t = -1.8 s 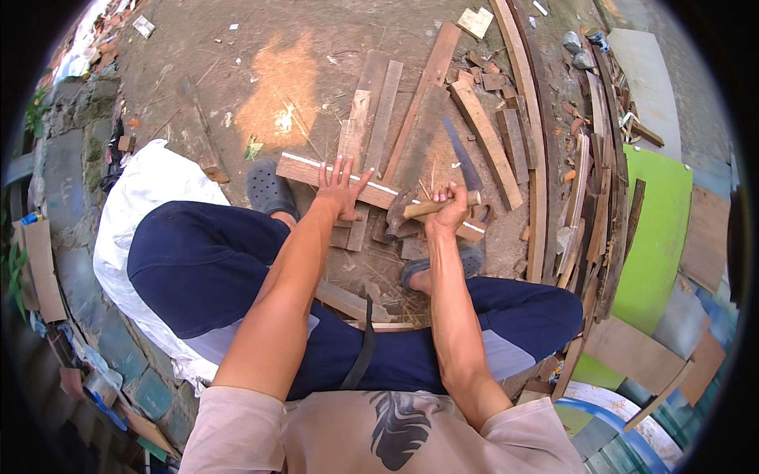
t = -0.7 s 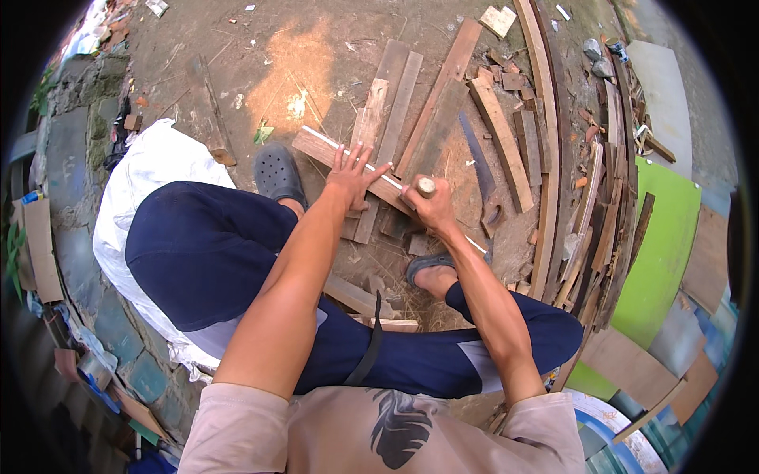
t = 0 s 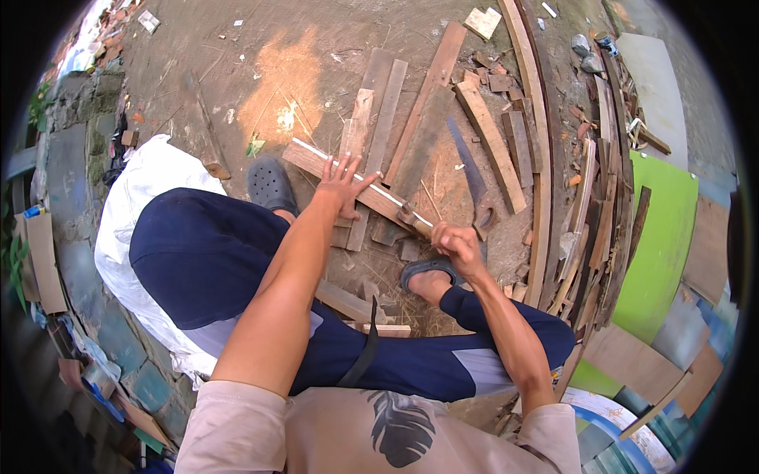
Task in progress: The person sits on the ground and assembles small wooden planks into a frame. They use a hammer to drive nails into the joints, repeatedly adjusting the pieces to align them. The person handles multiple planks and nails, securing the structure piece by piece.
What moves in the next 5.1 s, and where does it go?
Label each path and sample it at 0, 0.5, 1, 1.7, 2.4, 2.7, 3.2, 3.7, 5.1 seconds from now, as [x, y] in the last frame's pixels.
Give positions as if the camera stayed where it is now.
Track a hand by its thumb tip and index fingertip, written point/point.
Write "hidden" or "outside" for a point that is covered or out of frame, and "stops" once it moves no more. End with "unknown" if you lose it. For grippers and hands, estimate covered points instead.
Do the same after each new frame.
claw hammer with wooden handle: [432, 231] [474, 280] [425, 267] [464, 252] [530, 258] [528, 260] [479, 265] [474, 254] [477, 269]
joined wooden planks with white stripe: [379, 199] [381, 201] [384, 201] [384, 201] [386, 206] stops
right hand: [445, 233]/[443, 247] [516, 286]/[506, 305] [434, 243]/[434, 271] [470, 223]/[464, 251] [551, 228]/[537, 247] [553, 231]/[535, 250] [520, 241]/[513, 242] [514, 248]/[510, 248] [509, 269]/[497, 281]

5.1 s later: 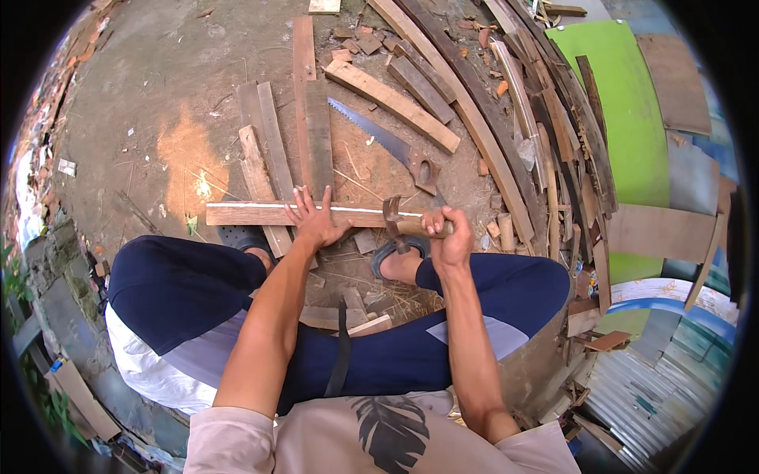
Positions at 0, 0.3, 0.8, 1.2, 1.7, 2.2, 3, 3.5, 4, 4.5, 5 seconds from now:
claw hammer with wooden handle: [415, 226] [426, 236] [379, 228] [379, 236] [371, 227] [386, 218] [396, 220] [397, 226] [403, 218] [373, 201] [380, 199]
left hand: [350, 218]/[328, 185] [368, 193]/[369, 207] [329, 217]/[334, 224] [331, 230]/[334, 239] [319, 193]/[317, 199] [334, 204]/[325, 198] [312, 227]/[292, 191] [321, 212]/[289, 206] [320, 230]/[288, 208] [319, 227]/[295, 208] [320, 227]/[299, 214]
right hand: [449, 209]/[443, 227] [492, 212]/[482, 244] [401, 178]/[400, 202] [388, 189]/[387, 208] [364, 204]/[368, 232] [400, 185]/[392, 199] [416, 210]/[416, 224] [392, 238]/[389, 240] [399, 222]/[401, 232] [368, 199]/[366, 208] [372, 196]/[369, 209]

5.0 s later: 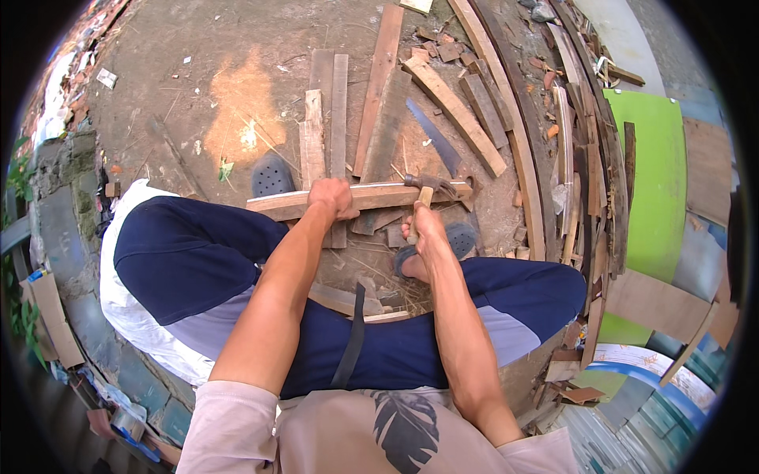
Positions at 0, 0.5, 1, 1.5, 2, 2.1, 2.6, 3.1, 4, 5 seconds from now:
claw hammer with wooden handle: [423, 204] [399, 206] [427, 201] [414, 187] [386, 215] [384, 226] [365, 221] [376, 218] [371, 223] [437, 216]
left hand: [357, 214]/[338, 194] [355, 215]/[337, 198] [353, 215]/[337, 190] [340, 192]/[343, 181] [331, 214]/[338, 183] [327, 218]/[327, 184] [332, 226]/[313, 192] [333, 224]/[314, 194] [330, 223]/[311, 195] [337, 223]/[324, 190]
right hand: [417, 198]/[410, 210] [392, 200]/[384, 212] [418, 208]/[421, 212] [415, 203]/[421, 186] [391, 236]/[404, 229] [387, 248]/[399, 243] [368, 249]/[374, 220] [374, 244]/[385, 218] [374, 250]/[379, 221] [439, 211]/[434, 220]

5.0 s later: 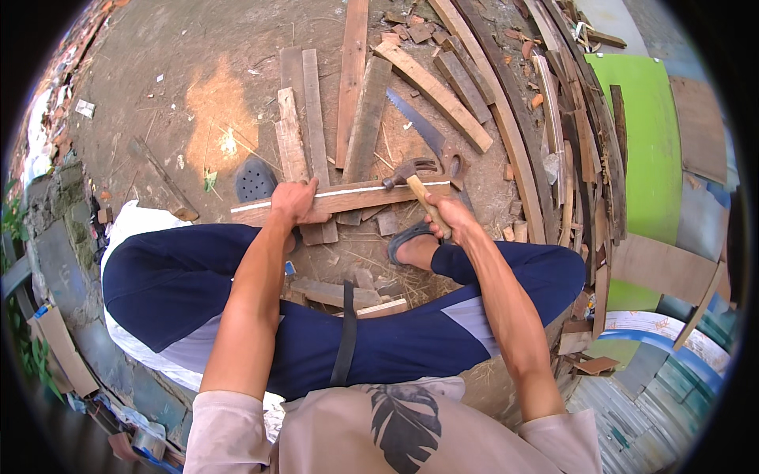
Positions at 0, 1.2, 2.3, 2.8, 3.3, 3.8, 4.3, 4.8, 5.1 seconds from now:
claw hammer with wooden handle: [426, 199] [417, 211] [400, 198] [393, 191] [389, 169] [391, 182] [397, 194] [385, 188] [382, 210]
left hand: [326, 218]/[309, 187] [325, 217]/[309, 188] [326, 219]/[311, 191] [326, 222]/[311, 192] [327, 216]/[312, 191] [327, 218]/[311, 193] [334, 224]/[336, 187] [352, 214]/[342, 172] [351, 214]/[339, 171]
right hand: [426, 193]/[422, 204] [421, 228]/[425, 223] [385, 161]/[394, 176] [387, 151]/[390, 163] [397, 123]/[400, 137] [399, 150]/[399, 164] [399, 174]/[404, 185] [391, 186]/[401, 180] [392, 223]/[396, 217]

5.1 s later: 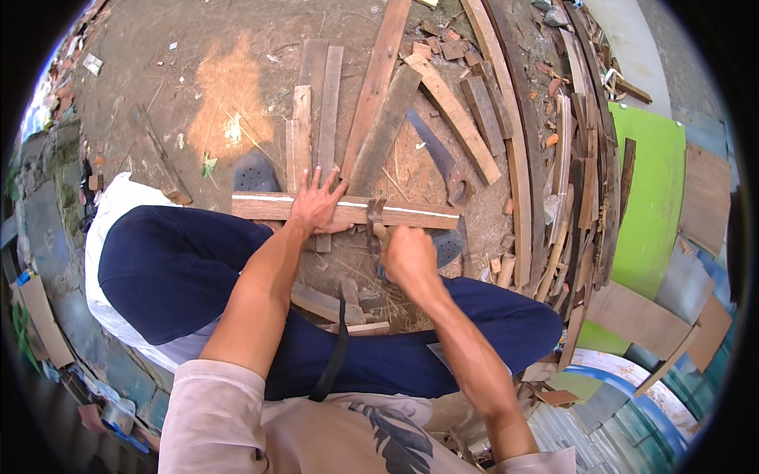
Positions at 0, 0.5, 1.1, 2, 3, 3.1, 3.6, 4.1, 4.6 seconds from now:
claw hammer with wooden handle: [382, 232] [395, 261] [373, 258] [372, 252] [385, 261] [384, 261] [374, 243] [381, 246] [389, 248]
joined wooden planks with white stripe: [345, 210] [350, 207] [352, 203] [340, 199] [424, 224] [427, 228] [426, 212] [360, 174] [270, 134]
left hand: [348, 226]/[343, 179] [355, 207]/[348, 188] [333, 213]/[329, 221] [246, 173]/[227, 193] [394, 231]/[365, 181] [396, 240]/[379, 191] [372, 199]/[349, 153] [263, 117]/[249, 144] [126, 140]/[145, 146]
right hand: [389, 248]/[394, 242] [403, 283]/[400, 265] [377, 276]/[373, 272] [379, 267]/[376, 266] [393, 267]/[394, 263] [393, 268]/[393, 265] [384, 263]/[379, 258] [384, 263]/[379, 257] [387, 270]/[382, 263]

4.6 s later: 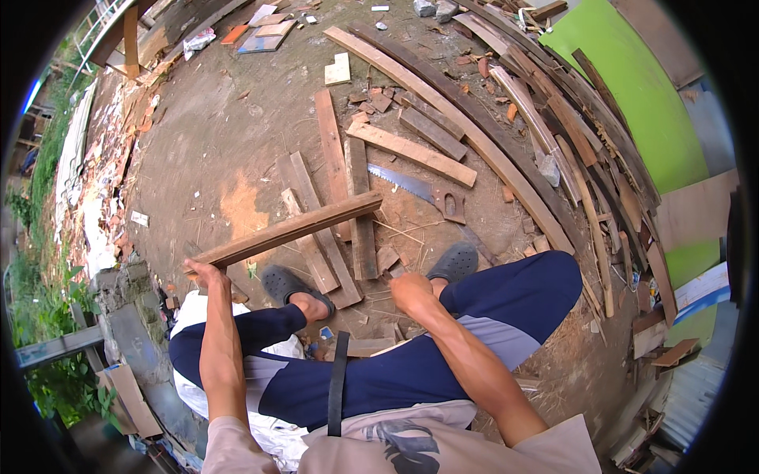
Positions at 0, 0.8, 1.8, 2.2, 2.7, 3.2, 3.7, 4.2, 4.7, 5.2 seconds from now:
claw hammer with wooden handle: [396, 278] [397, 284] [397, 275] [407, 277] [399, 248] [380, 243] [387, 252] [394, 273] [391, 275] [387, 268]
joined wooden planks with white stripe: [285, 232] [289, 241] [280, 244] [305, 244] [323, 231] [334, 228] [335, 238] [336, 243] [340, 253] [324, 261]
left hand: [183, 260]/[200, 264] [302, 224]/[280, 211] [279, 268]/[269, 229] [308, 270]/[298, 246] [325, 252]/[314, 237] [330, 252]/[322, 235] [330, 258]/[321, 244] [331, 262]/[321, 248] [335, 274]/[327, 256] [332, 274]/[324, 256]
right hand: [401, 297]/[398, 294] [405, 295]/[405, 294] [399, 290]/[405, 289] [401, 285]/[405, 288] [406, 267]/[411, 267] [373, 257]/[388, 259] [376, 267]/[388, 268] [372, 279]/[387, 282] [380, 287]/[390, 280] [386, 281]/[395, 279]

